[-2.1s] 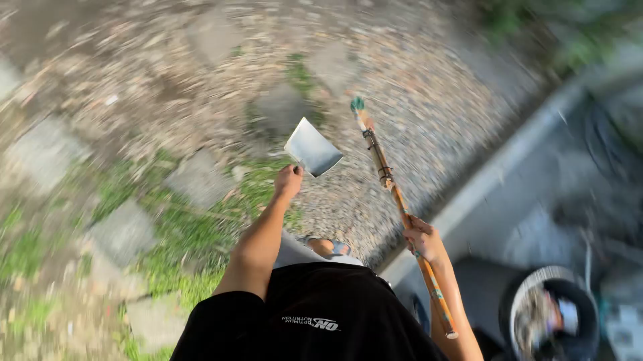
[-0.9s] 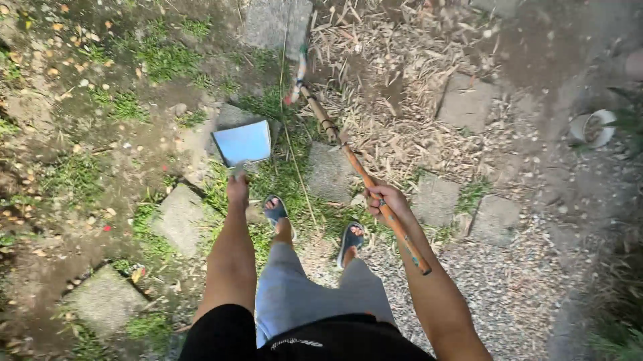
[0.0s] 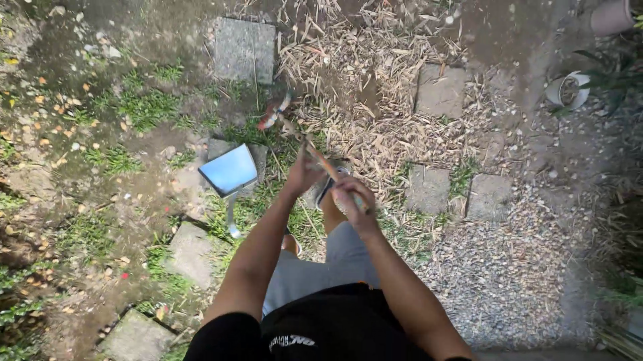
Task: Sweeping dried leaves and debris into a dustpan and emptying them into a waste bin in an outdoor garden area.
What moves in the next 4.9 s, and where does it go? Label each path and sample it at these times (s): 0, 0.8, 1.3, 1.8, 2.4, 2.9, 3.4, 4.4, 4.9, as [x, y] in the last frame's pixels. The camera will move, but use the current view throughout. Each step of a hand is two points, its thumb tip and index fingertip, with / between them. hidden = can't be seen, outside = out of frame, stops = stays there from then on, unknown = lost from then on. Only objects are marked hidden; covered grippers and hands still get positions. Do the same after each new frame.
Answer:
long-handled broom: [311, 150] [385, 120] [359, 78] outside outside outside outside outside outside
left hand: [325, 173]/[306, 140] [399, 141]/[384, 136] [374, 113]/[361, 99] [321, 30]/[314, 26] outside outside outside outside outside
right hand: [340, 193]/[338, 194] [413, 143]/[427, 149] [379, 89]/[392, 95] outside outside outside outside outside outside

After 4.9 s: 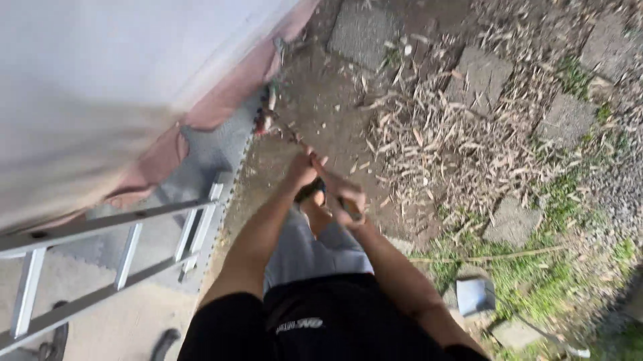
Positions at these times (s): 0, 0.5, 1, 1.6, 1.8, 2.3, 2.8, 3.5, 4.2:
long-handled broom: [304, 148] [344, 160] [354, 78] [373, 76] [386, 28] outside outside outside outside
left hand: [327, 165]/[317, 164] [355, 174]/[349, 171] [363, 111]/[356, 109] [372, 116]/[369, 111] [385, 94]/[377, 84] [437, 43]/[428, 40] outside outside outside
right hand: [331, 203]/[337, 208] [353, 209]/[360, 216] [361, 116]/[362, 120] [339, 89]/[341, 94] [357, 62]/[360, 71] [424, 8]/outside outside outside outside

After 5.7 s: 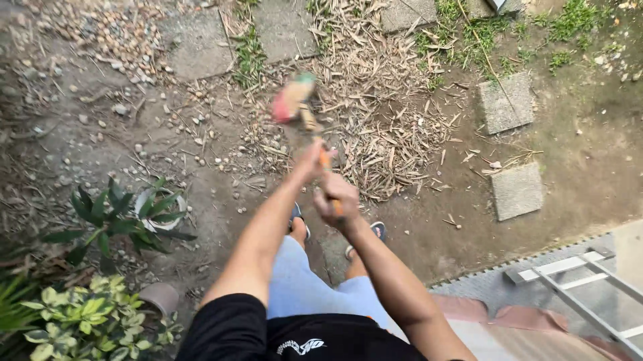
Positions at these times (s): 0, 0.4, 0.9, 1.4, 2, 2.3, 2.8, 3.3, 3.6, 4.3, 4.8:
long-handled broom: [318, 138] [324, 125] [383, 178] [420, 225] [423, 264] [376, 280] [442, 286] [500, 264] [491, 253] [540, 235] outside
left hand: [323, 141]/[328, 144] [344, 149]/[332, 139] [401, 202]/[389, 192] [426, 222]/[418, 223] [435, 264]/[422, 260] [397, 272]/[381, 265] [459, 289]/[438, 279] [503, 255]/[483, 249] [475, 238]/[468, 236] [524, 222]/[507, 221] [612, 262]/[600, 249]
right hand: [323, 192]/[329, 197] [337, 194]/[347, 201] [410, 284]/[420, 297] [444, 340]/[463, 346] outside outside outside outside [580, 348]/[587, 339] [628, 328]/[641, 320] outside

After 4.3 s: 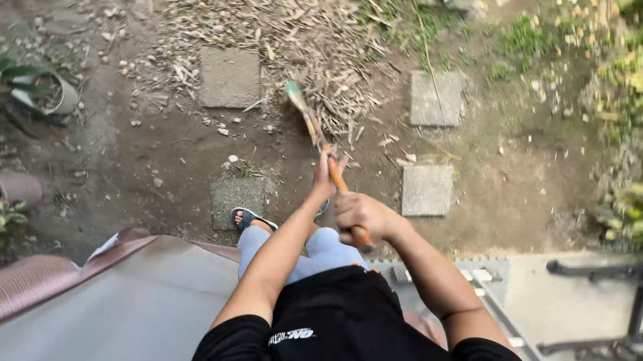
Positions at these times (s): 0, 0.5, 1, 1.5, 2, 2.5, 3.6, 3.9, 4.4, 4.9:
long-handled broom: [327, 152] [434, 200] [408, 189] [455, 185] [523, 192] [495, 171] [372, 111] [419, 103] [463, 27] outside
left hand: [346, 160]/[334, 158] [414, 219]/[409, 205] [388, 205]/[386, 198] [427, 209]/[421, 200] [491, 222]/[478, 209] [470, 205]/[460, 194] [351, 152]/[349, 142] [403, 141]/[399, 131] [450, 86]/[442, 75] [507, 7]/[486, 6]
right hand: [342, 237]/[354, 228] [398, 284]/[422, 287] [416, 207]/[419, 221] [444, 204]/[452, 220] [549, 265]/[560, 282] [547, 249]/[552, 264] [368, 154]/[368, 167] [395, 124]/[404, 136] [466, 72]/[487, 74] outside

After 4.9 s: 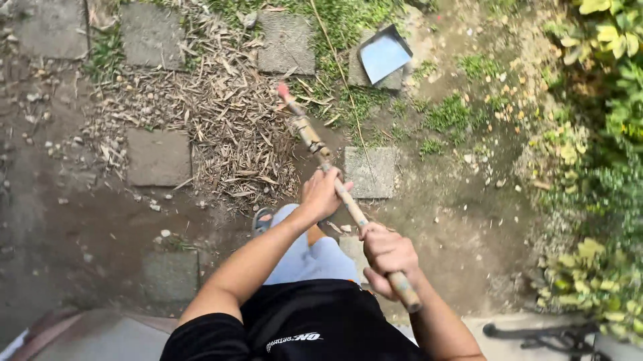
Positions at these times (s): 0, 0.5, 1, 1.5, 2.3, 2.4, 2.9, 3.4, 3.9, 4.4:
long-handled broom: [329, 168] [291, 126] [239, 63] [294, 94] [409, 37] [407, 30] [412, 24] [407, 45] [394, 79] [312, 140]
metal dustpan with handle: [385, 55] [385, 55] [385, 55] [385, 55] [385, 55] [385, 55] [380, 58] [350, 21] [249, 74] [245, 204]
left hand: [352, 184]/[338, 177] [330, 139]/[315, 141] [243, 68]/[250, 68] [326, 98]/[315, 104] outside outside outside [363, 14]/[351, 16] [280, 137]/[277, 147] [264, 256]/[263, 260]
right hand: [365, 261]/[383, 265] [355, 181]/[372, 176] [252, 93]/[256, 78] [419, 128]/[394, 121] [416, 48]/[416, 49] [415, 48]/[415, 47] [418, 38]/[411, 38] [419, 55]/[405, 52] [400, 82]/[399, 82] [320, 150]/[316, 143]

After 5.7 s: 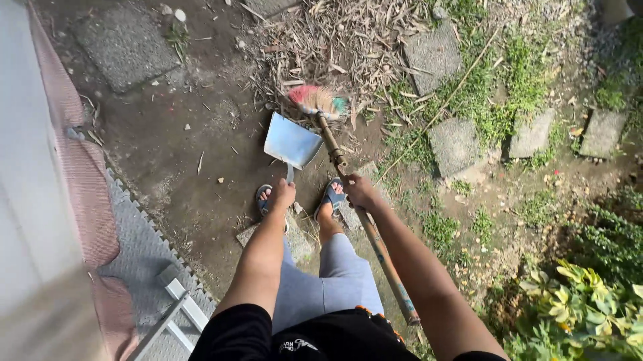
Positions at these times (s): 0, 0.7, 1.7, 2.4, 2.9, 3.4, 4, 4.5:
long-handled broom: [345, 174] [348, 159] [463, 205] [589, 42] outside outside outside outside
metal dustpan with handle: [291, 141] [292, 146] [391, 112] outside outside outside outside outside
pile of dried leaves: [316, 75] [309, 103] [409, 97] outside outside outside outside outside
left hand: [292, 182]/[286, 186] [300, 180]/[294, 184] [398, 143]/[395, 154] outside outside outside outside outside
right hand: [345, 188]/[345, 179] [347, 168]/[348, 165] [466, 228]/[462, 204] [586, 67]/[584, 43] outside outside outside outside

